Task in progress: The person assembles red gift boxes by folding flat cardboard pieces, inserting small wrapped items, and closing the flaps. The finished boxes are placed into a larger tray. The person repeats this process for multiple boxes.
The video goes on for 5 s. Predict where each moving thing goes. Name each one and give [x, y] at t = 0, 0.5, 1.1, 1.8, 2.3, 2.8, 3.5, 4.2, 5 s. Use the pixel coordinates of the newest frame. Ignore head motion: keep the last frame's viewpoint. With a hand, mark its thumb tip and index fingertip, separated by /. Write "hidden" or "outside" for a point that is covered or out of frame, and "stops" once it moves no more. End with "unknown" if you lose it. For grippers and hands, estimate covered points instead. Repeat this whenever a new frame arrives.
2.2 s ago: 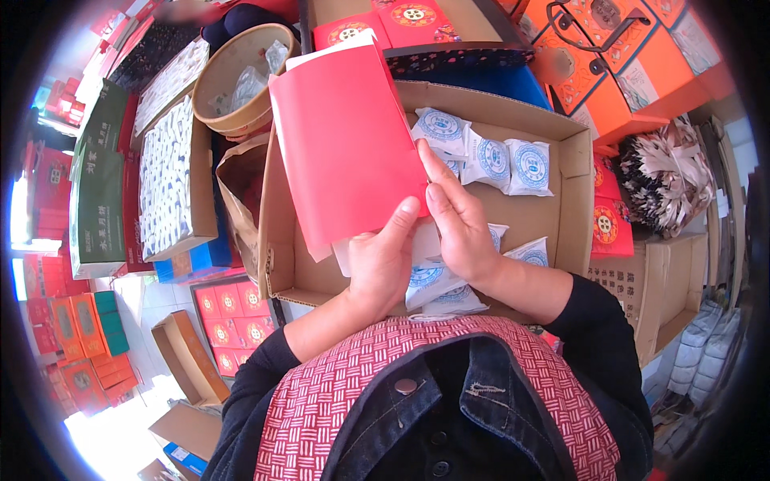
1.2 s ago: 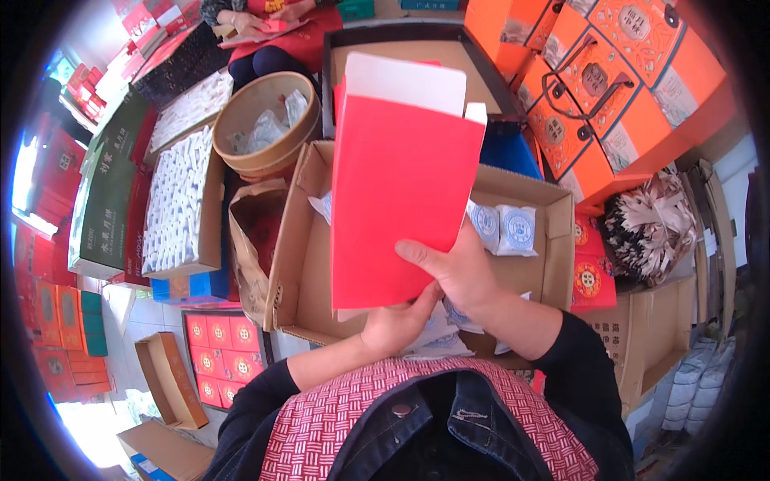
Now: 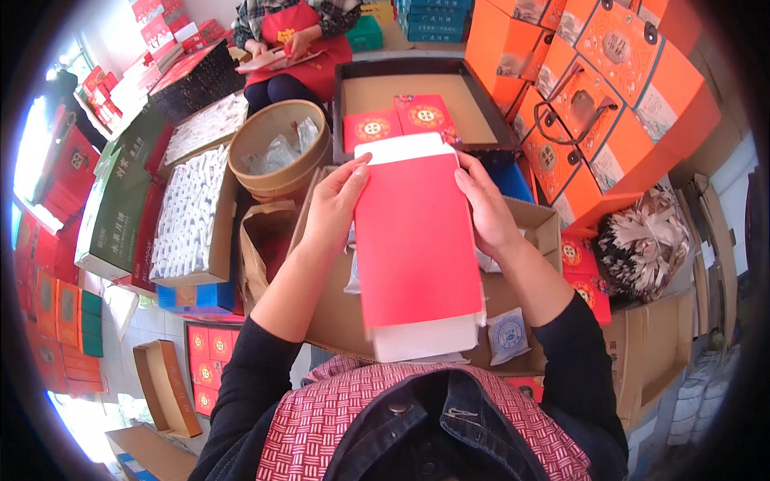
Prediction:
red cardboard gift box: [416, 240] [422, 276] [435, 280] [447, 277] [447, 277] [447, 278] [442, 276] [433, 281] [386, 217]
white and blue wrapped mooncake: [507, 246] [507, 246] [507, 246] [507, 246] [507, 246] [507, 246] [507, 246] [507, 246] [494, 290]
left hand: [363, 169]/[374, 161] [378, 197]/[393, 195] [406, 220]/[395, 179] [431, 231]/[411, 195] [430, 230]/[412, 196] [427, 225]/[419, 210] [413, 223]/[412, 207] [400, 216]/[405, 216] [320, 182]/[324, 185]
right hand: [459, 173]/[442, 158] [459, 204]/[444, 201] [464, 215]/[452, 199] [429, 208]/[412, 204] [425, 207]/[413, 200] [473, 202]/[458, 203] [494, 181]/[478, 182] [491, 213]/[485, 207] [510, 306]/[481, 258]

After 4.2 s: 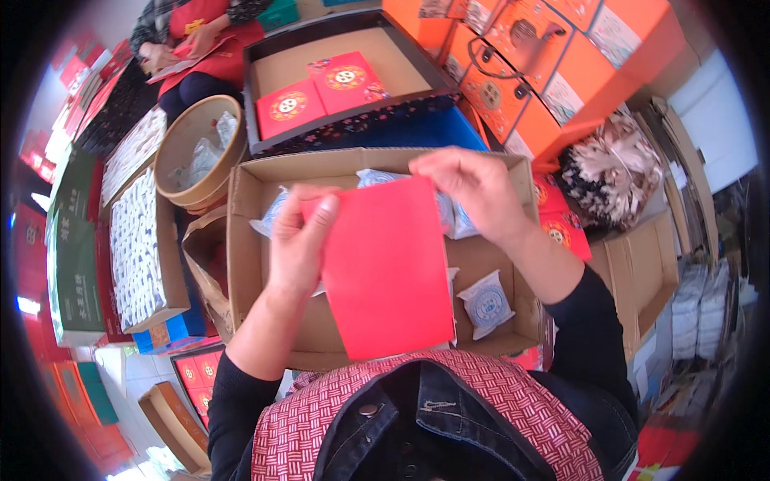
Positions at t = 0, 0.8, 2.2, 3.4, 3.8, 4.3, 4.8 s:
red cardboard gift box: [385, 267] [322, 198] [378, 275] [371, 277] [373, 276] [374, 275] [380, 275]
white and blue wrapped mooncake: [463, 220] [459, 270] hidden hidden hidden hidden hidden
left hand: [330, 201]/[336, 197] [242, 180]/[247, 182] [331, 247]/[308, 193] [322, 233]/[304, 212] [328, 236]/[303, 200] [334, 236]/[308, 190] [333, 233]/[326, 208]
right hand: [437, 173]/[429, 167] [481, 283]/[434, 237] [433, 233]/[430, 173] [348, 220]/[333, 210] [344, 211]/[323, 199] [341, 211]/[338, 206] [340, 174]/[350, 182]

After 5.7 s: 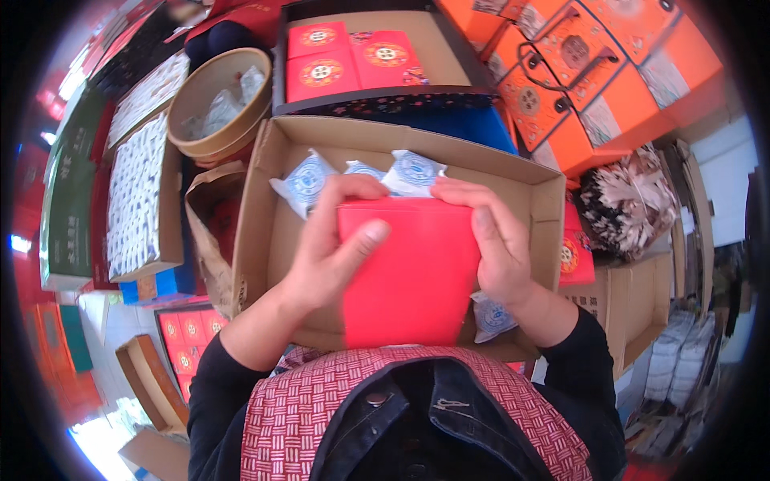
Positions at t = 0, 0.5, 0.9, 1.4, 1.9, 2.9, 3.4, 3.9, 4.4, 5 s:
red cardboard gift box: [407, 272] [403, 274] [403, 277] [401, 231] [451, 66] [411, 8] [415, 17] [406, 23] [382, 20] [364, 19]
left hand: [386, 233]/[377, 194] [365, 207]/[376, 196] [324, 203]/[371, 190] [315, 140]/[351, 150] [368, 105]/[383, 118] [371, 123]/[338, 137] [368, 104]/[355, 93] [371, 116]/[361, 104] [372, 114]/[362, 110] [331, 122]/[325, 105]
right hand: [480, 205]/[448, 194] [471, 206]/[471, 168] [442, 245]/[434, 222] [423, 191]/[408, 161] [451, 145]/[439, 129] [419, 20]/[437, 9] [428, 30]/[431, 25] [424, 29]/[431, 32] [410, 35]/[411, 38] [378, 44]/[394, 25]

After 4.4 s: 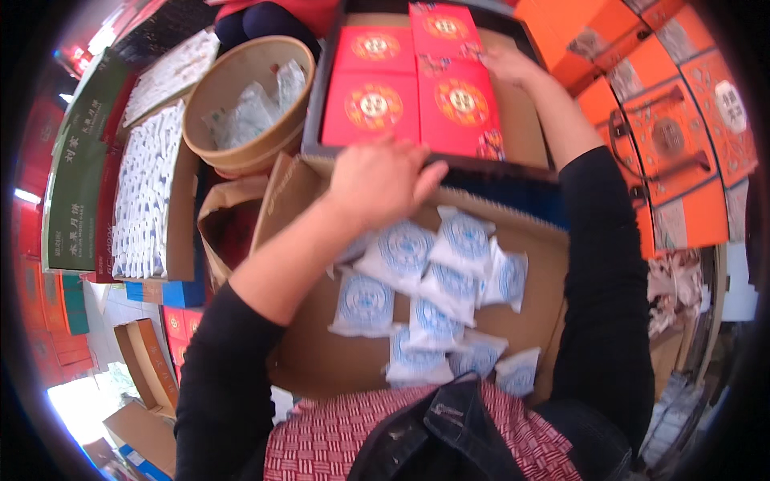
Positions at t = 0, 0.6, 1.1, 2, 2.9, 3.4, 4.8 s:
stack of flat red-and-white box blanks: hidden hidden hidden [290, 233] [282, 231] [286, 240] [179, 250]
left hand: [434, 170]/[419, 156] [383, 177]/[375, 148] [360, 173]/[360, 144] [307, 270]/[278, 265] [306, 223]/[310, 216] [300, 265]/[301, 235] [161, 277]/[152, 260]
right hand: [478, 56]/[476, 58] [443, 64]/[462, 42] [459, 105]/[458, 90] [539, 346]/[529, 332] [525, 356]/[522, 342] [519, 356]/[516, 341] [481, 364]/[477, 348]

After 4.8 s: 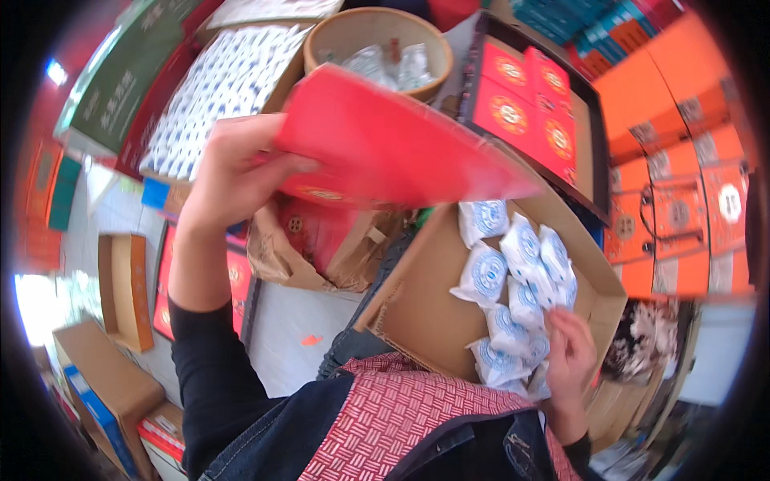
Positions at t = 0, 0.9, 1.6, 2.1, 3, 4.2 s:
stack of flat red-and-white box blanks: [385, 144] [542, 291] [552, 288] [562, 287] [561, 275] [548, 298]
left hand: [305, 165]/[310, 141] [485, 265]/[492, 249] [488, 258]/[467, 220] [479, 348]/[477, 341] [485, 328]/[483, 318] [501, 320]/[504, 305]
right hand: [553, 333]/[553, 319] [575, 302]/[576, 274] [524, 378]/[528, 370] [519, 369]/[522, 365] [545, 353]/[547, 346] [545, 353]/[549, 337]

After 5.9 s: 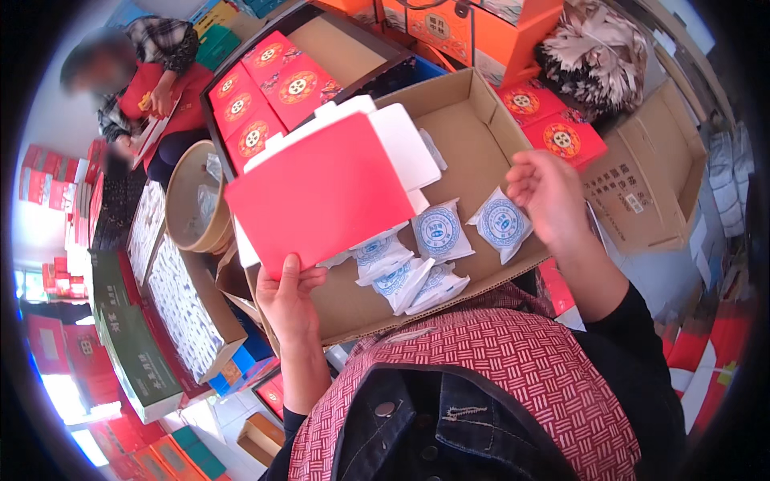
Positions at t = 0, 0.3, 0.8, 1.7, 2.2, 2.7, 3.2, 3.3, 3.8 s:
stack of flat red-and-white box blanks: [327, 190] [359, 205] [371, 218] [383, 250] [386, 246] [394, 247] [388, 248] [388, 248] [393, 237]
left hand: [286, 255]/[290, 252] [317, 296]/[313, 294] [338, 298]/[343, 275] [339, 211]/[338, 221] [333, 216]/[327, 220] [313, 212]/[299, 220] [245, 221]/[253, 193] [265, 277]/[286, 231] [332, 275]/[343, 245]
right hand: [529, 151]/[517, 156] [424, 97]/[413, 54] [380, 159]/[375, 155] [351, 184]/[338, 175] [332, 189]/[367, 170] [340, 182]/[375, 161] [413, 156]/[372, 120] [467, 172]/[423, 147] [460, 205]/[434, 198]

